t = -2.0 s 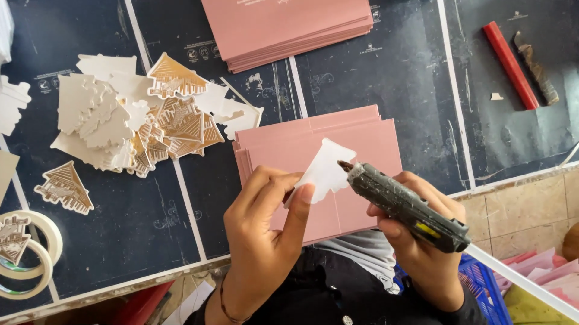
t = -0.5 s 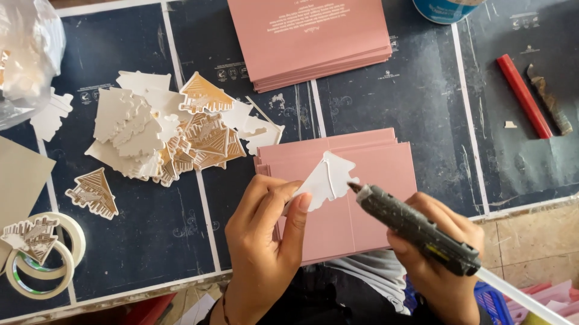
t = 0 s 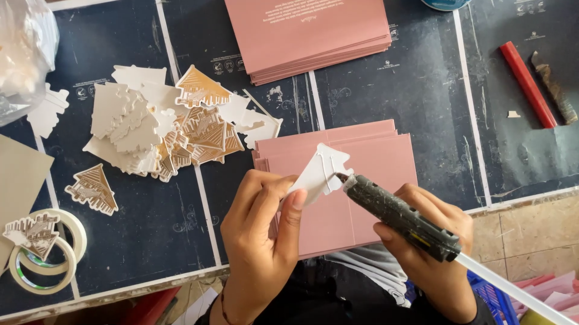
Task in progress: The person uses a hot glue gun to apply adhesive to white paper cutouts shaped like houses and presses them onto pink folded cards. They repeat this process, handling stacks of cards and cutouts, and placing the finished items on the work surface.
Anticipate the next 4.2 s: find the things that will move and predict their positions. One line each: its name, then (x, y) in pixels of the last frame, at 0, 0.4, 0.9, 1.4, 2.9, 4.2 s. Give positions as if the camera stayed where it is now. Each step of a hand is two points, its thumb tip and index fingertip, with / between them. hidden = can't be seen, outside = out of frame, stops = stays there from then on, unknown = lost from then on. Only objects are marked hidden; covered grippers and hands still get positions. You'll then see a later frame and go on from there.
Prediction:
black hot glue gun: (400, 218) (414, 223) (407, 218) (512, 159) (506, 155) (506, 155)
house-shaped paper cutout: (322, 172) (322, 172) (323, 171) (317, 161) (351, 197) (345, 202)
left hand: (296, 193)/(301, 186) (296, 192)/(300, 182) (296, 193)/(300, 184) (292, 180)/(295, 175) (334, 210)/(325, 214) (333, 213)/(322, 221)
right hand: (378, 224)/(393, 223) (389, 228)/(400, 227) (383, 223)/(399, 225) (478, 169)/(502, 167) (377, 204)/(379, 194) (366, 202)/(371, 202)

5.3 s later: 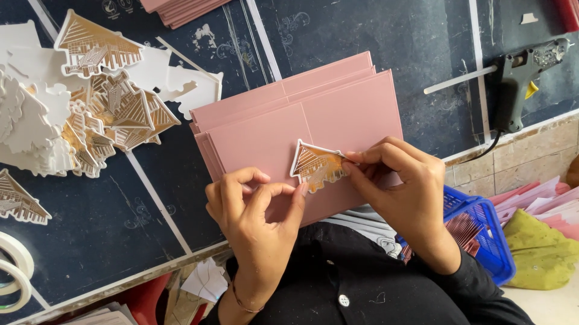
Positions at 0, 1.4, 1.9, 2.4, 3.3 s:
house-shaped paper cutout: (318, 166) hidden hidden (344, 156) (319, 161)
stack of pink cards: (295, 135) (295, 135) (295, 135) (295, 135) (303, 155)
pink folded card: (308, 152) (309, 158) (310, 159) (331, 152) (303, 158)
left hand: (304, 179)/(295, 193) (388, 166)/(377, 93) (387, 162)/(380, 83) (216, 127)/(167, 77) (253, 178)/(221, 162)
right hand: (348, 161)/(354, 163) (445, 127)/(445, 113) (415, 136)/(416, 120) (413, 128)/(422, 135) (381, 138)/(389, 106)

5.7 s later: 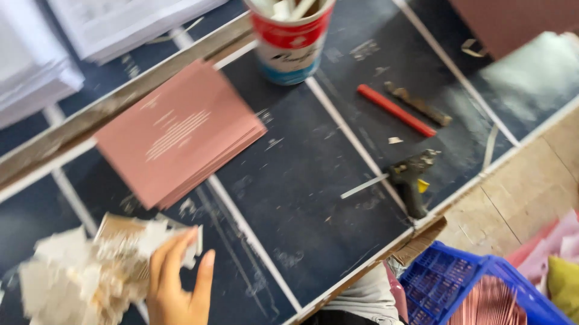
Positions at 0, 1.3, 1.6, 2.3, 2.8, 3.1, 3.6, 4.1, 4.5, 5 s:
black hot glue gun: (410, 176) (410, 176) (410, 176) (423, 171) (446, 210) (350, 260) (334, 241) (308, 297) (306, 306) (297, 306)
house-shaped paper cutout: hidden hidden hidden (109, 285) (79, 313) (225, 301) (280, 272) (249, 292) (244, 289) (241, 294)
pink folded card: (176, 131) hidden (189, 146) (267, 260) stops

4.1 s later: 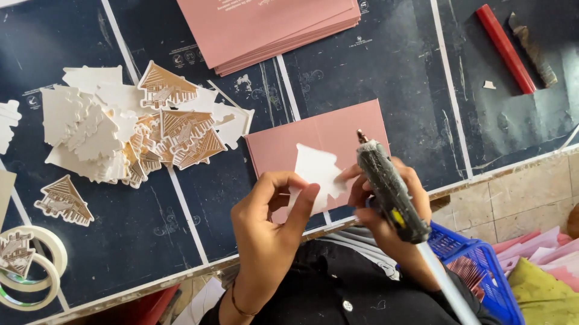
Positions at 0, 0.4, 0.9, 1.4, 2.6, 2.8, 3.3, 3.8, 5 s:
black hot glue gun: (391, 191) (381, 202) (371, 200) (366, 200) (371, 195) (364, 201) (374, 187) (372, 199) (478, 117)
house-shaped paper cutout: (317, 176) (311, 172) (310, 174) (308, 172) (302, 168) (295, 163) (301, 167) (297, 160) (313, 160)
left hand: (314, 190)/(306, 192) (300, 187)/(291, 177) (296, 187)/(291, 174) (297, 185)/(287, 174) (289, 183)/(280, 171) (280, 178)/(270, 169) (289, 180)/(280, 170) (282, 176)/(271, 167) (319, 170)/(311, 166)
right hand: (354, 213)/(372, 186) (355, 212)/(358, 203) (342, 206)/(361, 203) (339, 203)/(363, 207) (343, 196)/(374, 204) (339, 203)/(374, 212) (347, 187)/(380, 199) (348, 203)/(379, 213) (339, 174)/(335, 177)

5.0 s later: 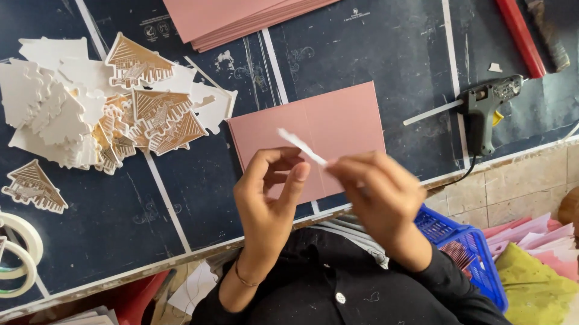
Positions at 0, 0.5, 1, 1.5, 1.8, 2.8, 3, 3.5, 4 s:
house-shaped paper cutout: (303, 148) (321, 154) stops
left hand: (309, 160)/(301, 155) (304, 168)/(295, 173) (304, 164)/(293, 175) (303, 166)/(291, 177) (304, 166)/(293, 177) (304, 164)/(292, 175) (304, 165)/(293, 176) (304, 166)/(291, 179) (316, 155)/(278, 85)
right hand: (332, 164)/(327, 167) (344, 157)/(348, 145) (342, 152)/(345, 139) (340, 155)/(342, 145) (341, 155)/(343, 146) (339, 155)/(343, 148) (340, 154)/(343, 147) (339, 155)/(343, 148) (362, 144)/(372, 125)

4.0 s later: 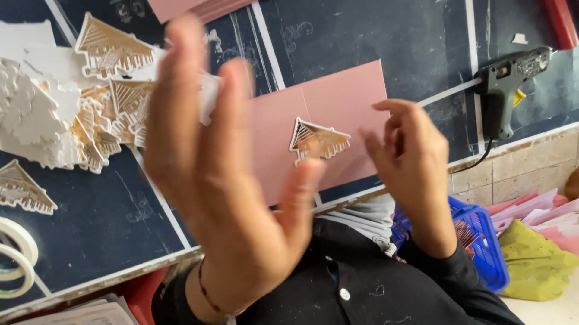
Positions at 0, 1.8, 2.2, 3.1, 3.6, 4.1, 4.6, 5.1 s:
black hot glue gun: (507, 81) (502, 84) (506, 84) (547, 132) (387, 217) (376, 206) (381, 198) (378, 212)
house-shaped paper cutout: (133, 104) (133, 104) (133, 104) (100, 144) (260, 156) (286, 175) (289, 177) (280, 166)
pink folded card: hidden outside (312, 143) (303, 144) stops
left hand: (310, 161)/(261, 77) outside/(110, 12) (318, 213)/(302, 166) (82, 175)/(82, 166) (245, 194)/(234, 196) (269, 208)/(257, 208) (271, 210)/(257, 207) (258, 203)/(243, 206)
right hand: (364, 132)/(375, 111) (479, 102)/(521, 90) (481, 101)/(519, 93) (532, 156)/(523, 127) (363, 228)/(359, 206) (347, 214)/(355, 201) (351, 201)/(371, 199) (353, 216)/(374, 205)

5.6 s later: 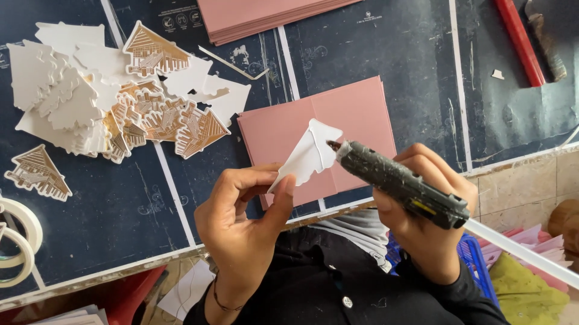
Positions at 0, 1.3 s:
black hot glue gun: (401, 184) (391, 173)
house-shaped paper cutout: (309, 153) (297, 149)
left hand: (289, 181)/(276, 182) (276, 179)/(263, 179)

